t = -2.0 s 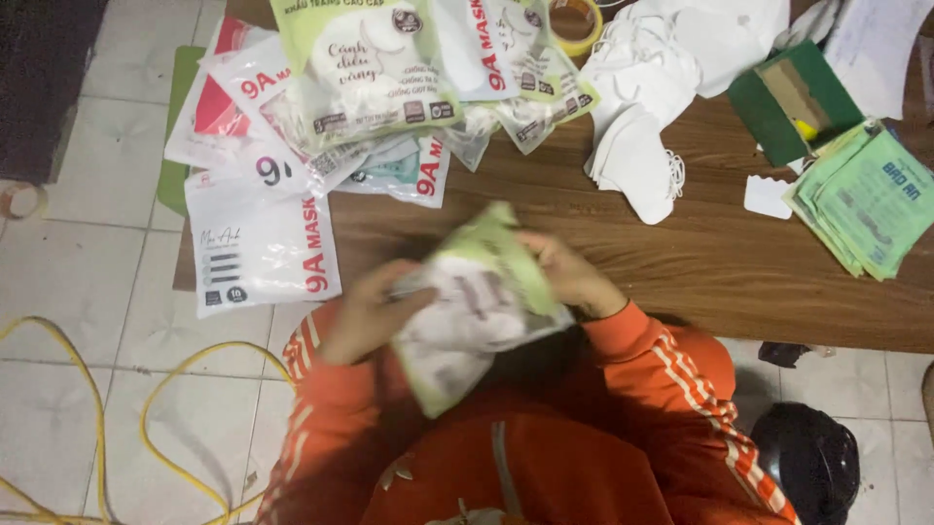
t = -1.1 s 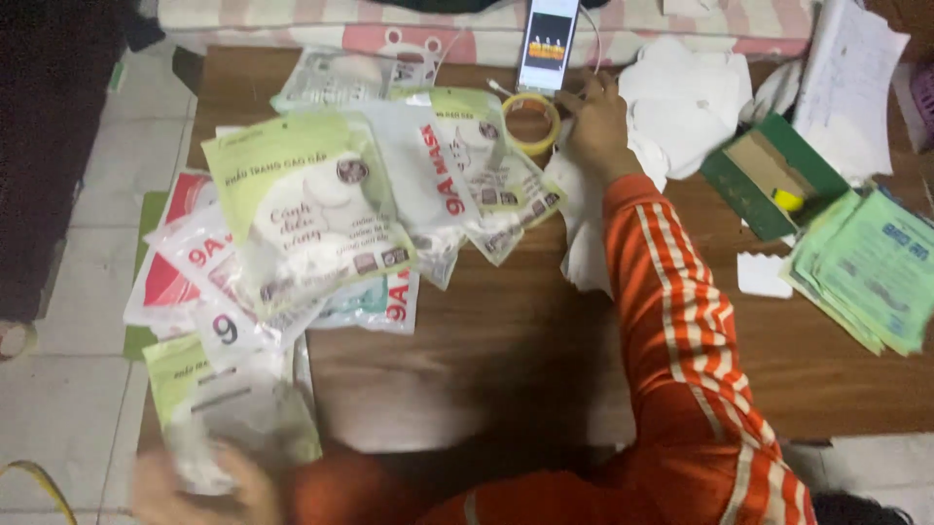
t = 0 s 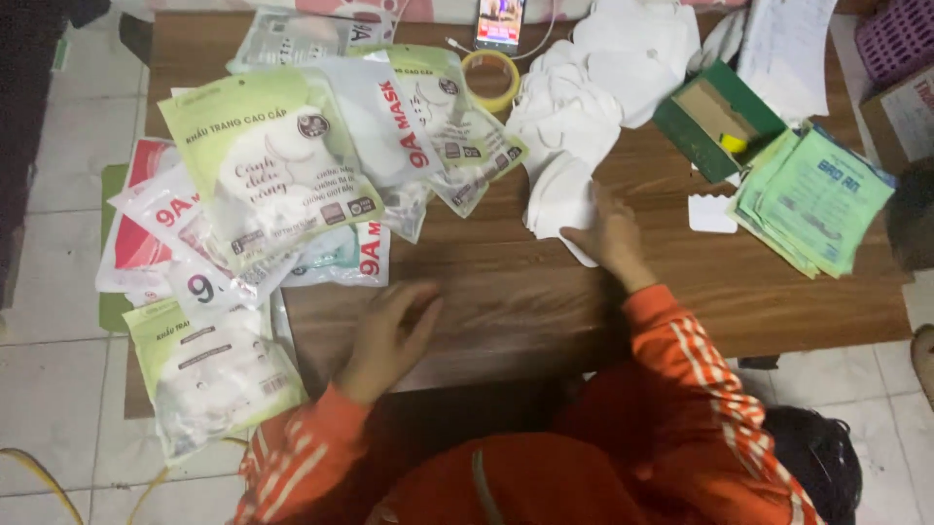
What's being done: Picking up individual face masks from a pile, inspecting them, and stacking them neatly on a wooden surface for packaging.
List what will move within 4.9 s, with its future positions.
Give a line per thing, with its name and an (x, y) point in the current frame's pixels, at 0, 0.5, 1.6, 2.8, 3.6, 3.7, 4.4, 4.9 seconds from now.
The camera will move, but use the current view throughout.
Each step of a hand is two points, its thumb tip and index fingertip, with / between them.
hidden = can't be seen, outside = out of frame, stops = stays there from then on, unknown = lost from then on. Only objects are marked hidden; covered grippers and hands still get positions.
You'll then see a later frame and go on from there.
neat stack of white masks: hidden (557, 215) (473, 300) (483, 287) stops
small pile of white masks: (560, 204) (560, 204) (560, 204) (560, 204) (560, 204) (560, 204) (547, 226) (550, 268)
left hand: (440, 304)/(440, 291) (466, 292)/(466, 279) (454, 282)/(459, 278) (458, 281)/(459, 275) (452, 280)/(456, 265) (454, 282)/(456, 269) (456, 275)/(456, 270) (452, 268)/(452, 265)
right hand: (558, 234)/(591, 184) (575, 223)/(578, 206) (565, 235)/(593, 190) (504, 272)/(501, 272) (532, 61)/(514, 21) (534, 43)/(516, 12) (541, 210)/(539, 174) (552, 242)/(560, 214)

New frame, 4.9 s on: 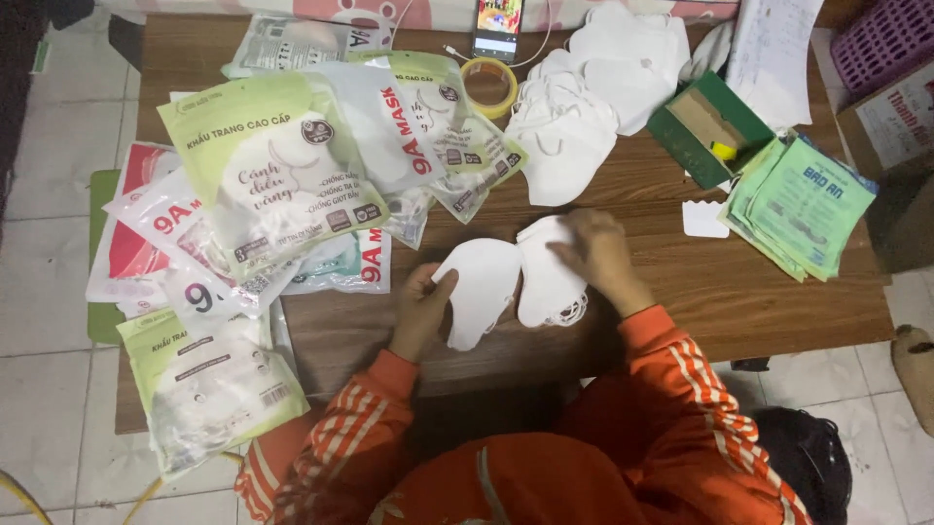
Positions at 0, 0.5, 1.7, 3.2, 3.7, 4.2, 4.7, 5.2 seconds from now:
neat stack of white masks: (480, 289) (470, 293) (468, 294) (473, 295) (470, 296) (469, 295) (467, 294) (470, 310)
white folded mask: hidden hidden hidden (543, 260) (541, 266) (540, 270) (539, 276) (495, 315)
left hand: (453, 271)/(452, 269) (439, 270)/(451, 265) (442, 271)/(452, 266) (439, 267)/(452, 266) (439, 268)/(454, 269) (440, 265)/(453, 265) (440, 266)/(452, 264) (462, 279)/(472, 277)
right hand: (551, 247)/(559, 220) (549, 257)/(546, 236) (544, 256)/(550, 245) (543, 255)/(555, 209) (549, 247)/(550, 226) (545, 258)/(543, 230) (541, 256)/(545, 242) (496, 302)/(500, 278)

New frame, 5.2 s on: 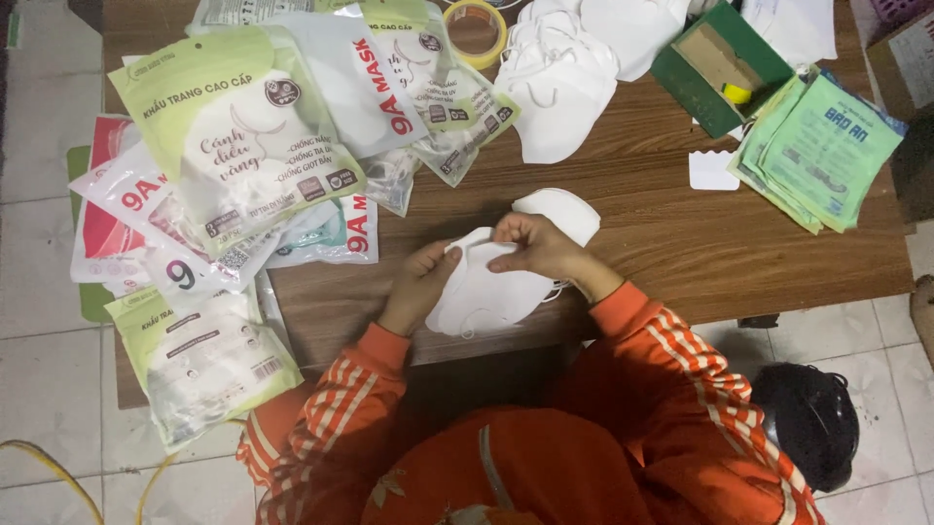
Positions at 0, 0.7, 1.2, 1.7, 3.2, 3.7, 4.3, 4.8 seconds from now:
white folded mask: (490, 284) (482, 279) (471, 274) (470, 274) hidden hidden hidden hidden
white folded mask: hidden hidden (542, 238) (542, 240) (485, 278) (470, 273) (468, 269) (463, 263)
left hand: (455, 248)/(465, 245) (454, 245)/(462, 241) (444, 240)/(452, 236) (446, 239)/(454, 235) (439, 240)/(455, 241) (445, 250)/(456, 230) (440, 251)/(455, 241) (439, 241)/(443, 232)
right hand: (491, 270)/(494, 245) (493, 241)/(495, 220) (545, 226)/(551, 191) (546, 226)/(546, 195) (500, 229)/(500, 208) (538, 221)/(548, 178) (556, 195)/(556, 185) (558, 195)/(557, 185)

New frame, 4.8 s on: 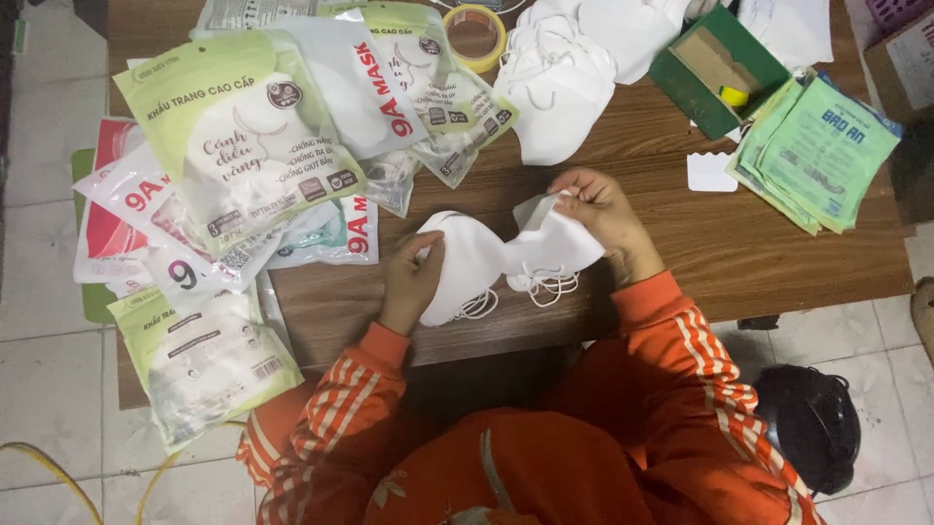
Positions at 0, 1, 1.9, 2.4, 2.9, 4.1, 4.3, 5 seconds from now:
neat stack of white masks: (460, 265) (465, 286) (468, 278) (452, 275) (469, 275) (464, 271) (462, 269) (473, 277)
white folded mask: (555, 238) (485, 290) (471, 279) hidden hidden hidden hidden hidden
white folded mask: hidden hidden (541, 228) (522, 242) (485, 274) (467, 271) (465, 269) hidden
white folded mask: hidden hidden hidden hidden (565, 208) (537, 223) (539, 206) (481, 274)
left hand: (438, 244)/(442, 235) (457, 252)/(463, 254) (450, 247)/(456, 250) (434, 238)/(445, 240) (445, 243)/(453, 246) (440, 237)/(446, 247) (436, 237)/(441, 247) (452, 239)/(460, 251)
right hand: (555, 197)/(555, 188) (492, 244)/(491, 231) (548, 212)/(553, 197) (531, 215)/(536, 203) (493, 243)/(497, 231) (550, 213)/(555, 198) (553, 201)/(564, 170) (486, 265)/(486, 233)

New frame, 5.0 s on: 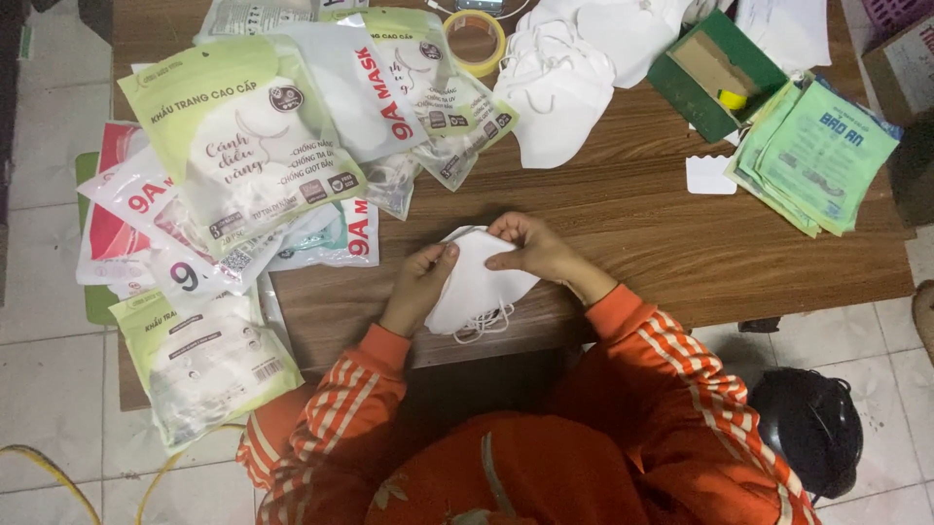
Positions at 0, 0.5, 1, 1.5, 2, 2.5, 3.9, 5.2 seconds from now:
loose bunch of white masks: (555, 89) (555, 89) (555, 89) (560, 61) (567, 172) stops
right hand: (488, 268)/(489, 237) (523, 211)/(534, 184) (561, 122)/(603, 33) (608, 106)/(609, 85) (621, 165)/(616, 150) (588, 175)/(599, 157) (576, 189)/(613, 140) (570, 201)/(594, 156)

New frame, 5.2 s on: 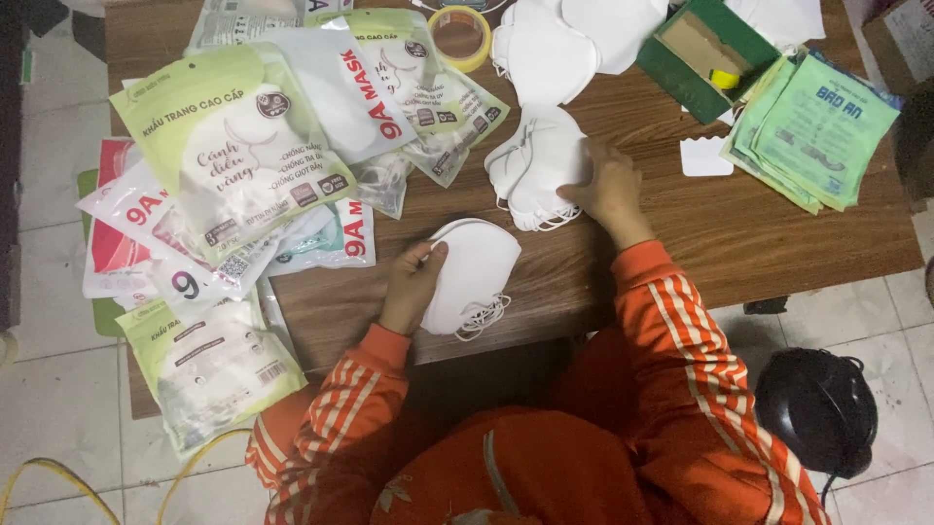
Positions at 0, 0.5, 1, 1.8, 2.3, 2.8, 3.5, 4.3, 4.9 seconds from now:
neat stack of white masks: (470, 274) (470, 272) (458, 275) (468, 270) (467, 272) (468, 271) (463, 267) (461, 268) (446, 273)
white folded mask: (546, 175) (548, 174) (492, 245) (470, 270) (469, 272) (469, 271) (465, 267) hidden hidden
white folded mask: hidden hidden hidden (540, 173) (540, 173) (538, 175) (543, 163) (470, 257) (493, 220)
left hand: (440, 241)/(446, 248) (442, 242)/(447, 248) (432, 237)/(442, 244) (440, 238)/(446, 246) (440, 239)/(448, 246) (441, 239)/(447, 248) (433, 235)/(440, 231) (428, 232)/(443, 240) (419, 231)/(436, 229)
right hand: (561, 193)/(583, 146) (576, 162)/(582, 149) (506, 208)/(509, 203) (552, 185)/(583, 138) (546, 196)/(577, 155) (547, 194)/(579, 150) (554, 166)/(569, 139) (486, 220)/(484, 221) (522, 181)/(512, 187)

